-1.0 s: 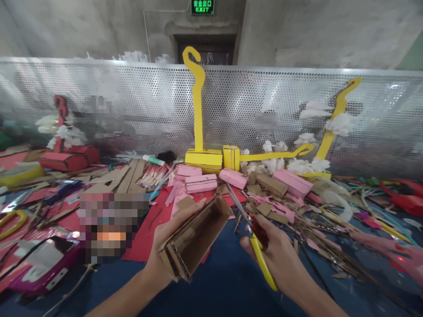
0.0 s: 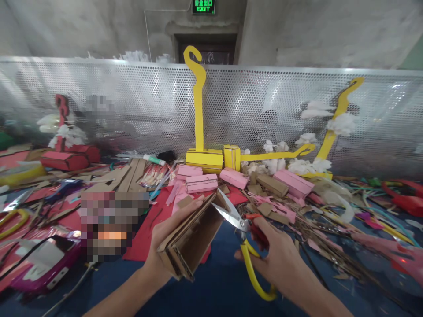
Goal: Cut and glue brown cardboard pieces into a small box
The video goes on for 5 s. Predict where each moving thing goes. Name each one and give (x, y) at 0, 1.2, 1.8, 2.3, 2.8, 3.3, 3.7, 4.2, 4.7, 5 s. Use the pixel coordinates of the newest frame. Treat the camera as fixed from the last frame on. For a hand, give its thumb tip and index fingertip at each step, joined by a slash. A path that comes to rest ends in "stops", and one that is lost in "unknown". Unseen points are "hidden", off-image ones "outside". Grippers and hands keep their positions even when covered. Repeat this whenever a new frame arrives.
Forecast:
small brown cardboard box: (192, 236) (191, 238) (193, 234) (207, 208) (219, 188) (200, 193) (202, 199) (203, 200) (203, 206) (203, 206)
scissors with yellow and red handles: (248, 236) (250, 237) (250, 240) (258, 233) (274, 211) (257, 213) (253, 212) (251, 225) stops
left hand: (193, 230)/(196, 205) (194, 221)/(199, 204) (195, 221)/(197, 206) unknown
right hand: (242, 246)/(253, 239) (241, 247)/(254, 236) (238, 249)/(255, 248) (247, 234)/(245, 227) (263, 212)/(264, 211) (252, 219)/(256, 212) (257, 219)/(257, 207) (253, 230)/(254, 222) stops

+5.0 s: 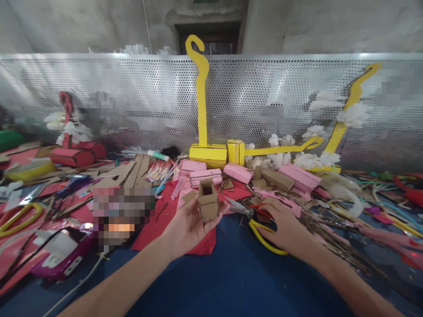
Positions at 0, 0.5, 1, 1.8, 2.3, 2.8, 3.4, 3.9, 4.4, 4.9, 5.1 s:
small brown cardboard box: (208, 200) (211, 200) (211, 203) (216, 207) (219, 206) (234, 230) (235, 236) (235, 236) (238, 234) (230, 226) (223, 214)
scissors with yellow and red handles: (255, 219) (259, 208) (257, 211) (253, 220) (258, 221) (262, 215) stops
left hand: (201, 196)/(214, 194) (202, 194)/(215, 196) (203, 197)/(215, 200) (212, 203)/(202, 187) (225, 223)/(214, 196) (233, 244)/(237, 215) (238, 249)/(242, 221) (237, 248)/(243, 223) (236, 247)/(246, 226) (230, 238)/(237, 213) (229, 231)/(225, 203)
right hand: (258, 224)/(258, 213) (263, 214)/(268, 201) (261, 218)/(263, 203) (256, 223)/(256, 208) (256, 226)/(252, 219) (248, 240)/(248, 250) (248, 239)/(259, 261) (243, 243)/(246, 255) (239, 248)/(245, 256) (256, 222)/(243, 214) (262, 216)/(247, 216)

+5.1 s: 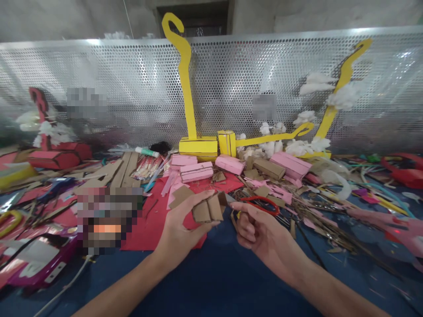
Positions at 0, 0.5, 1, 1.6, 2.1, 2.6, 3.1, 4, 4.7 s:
small brown cardboard box: (210, 208) (212, 204) (213, 222) (212, 245) (212, 253) (212, 254) (214, 251) (198, 234) (199, 242)
left hand: (216, 224)/(212, 196) (203, 204)/(196, 188) (194, 192)/(207, 197) (209, 203)/(221, 209) (211, 209)/(221, 219) (212, 213)/(221, 226) (212, 210)/(218, 212) (204, 202)/(213, 216) (206, 207)/(214, 215)
right hand: (249, 207)/(234, 207) (247, 209)/(252, 229) (261, 197)/(262, 193) (228, 205)/(225, 202) (217, 211)/(224, 215) (219, 215)/(225, 218) (220, 210)/(220, 216) (229, 220)/(215, 220) (232, 218)/(216, 224)

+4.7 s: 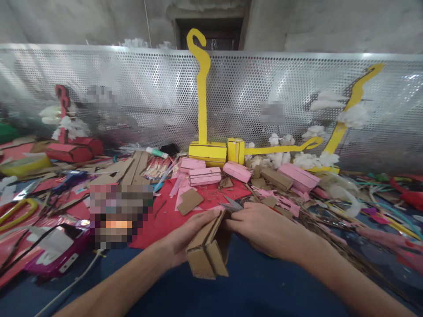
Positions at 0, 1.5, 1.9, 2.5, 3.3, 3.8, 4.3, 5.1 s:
small brown cardboard box: (210, 246) (207, 241) (205, 234) (205, 232) (203, 234) stops
left hand: (218, 211)/(225, 220) (217, 210)/(224, 220) (214, 206)/(221, 220) (210, 204)/(220, 215) (212, 205)/(221, 219) stops
right hand: (242, 225)/(226, 230) (240, 228)/(224, 227) (239, 225)/(221, 215) (232, 208)/(228, 209) (226, 210)/(226, 217) (234, 193)/(241, 210) (233, 199)/(228, 199) (232, 201)/(234, 203)

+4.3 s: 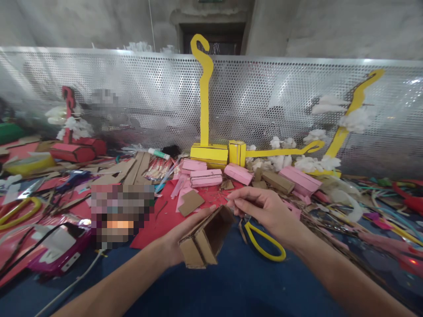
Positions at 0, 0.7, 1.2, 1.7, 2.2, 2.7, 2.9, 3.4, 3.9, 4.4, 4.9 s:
right hand: (234, 201)/(229, 201) (234, 203)/(235, 206) (235, 201)/(234, 208) (235, 205)/(235, 207) (241, 206)/(245, 211) (248, 205)/(250, 214) (253, 198)/(253, 209) (260, 188)/(259, 208) (250, 191)/(252, 196) (247, 200)/(256, 206) (248, 203)/(260, 211)

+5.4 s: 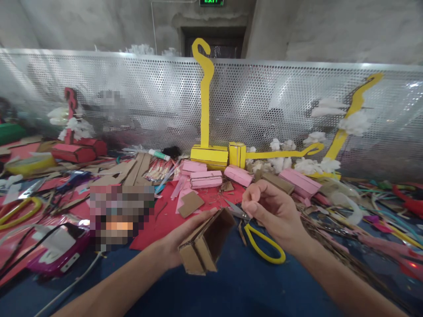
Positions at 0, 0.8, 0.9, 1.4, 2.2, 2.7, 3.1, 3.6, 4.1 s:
right hand: (247, 203)/(256, 204) (247, 212)/(257, 215) (250, 209)/(260, 217) (246, 209)/(255, 208) (246, 212)/(258, 215) (246, 212)/(259, 216) (249, 205)/(257, 211) (252, 196)/(251, 209) (254, 188)/(253, 195)

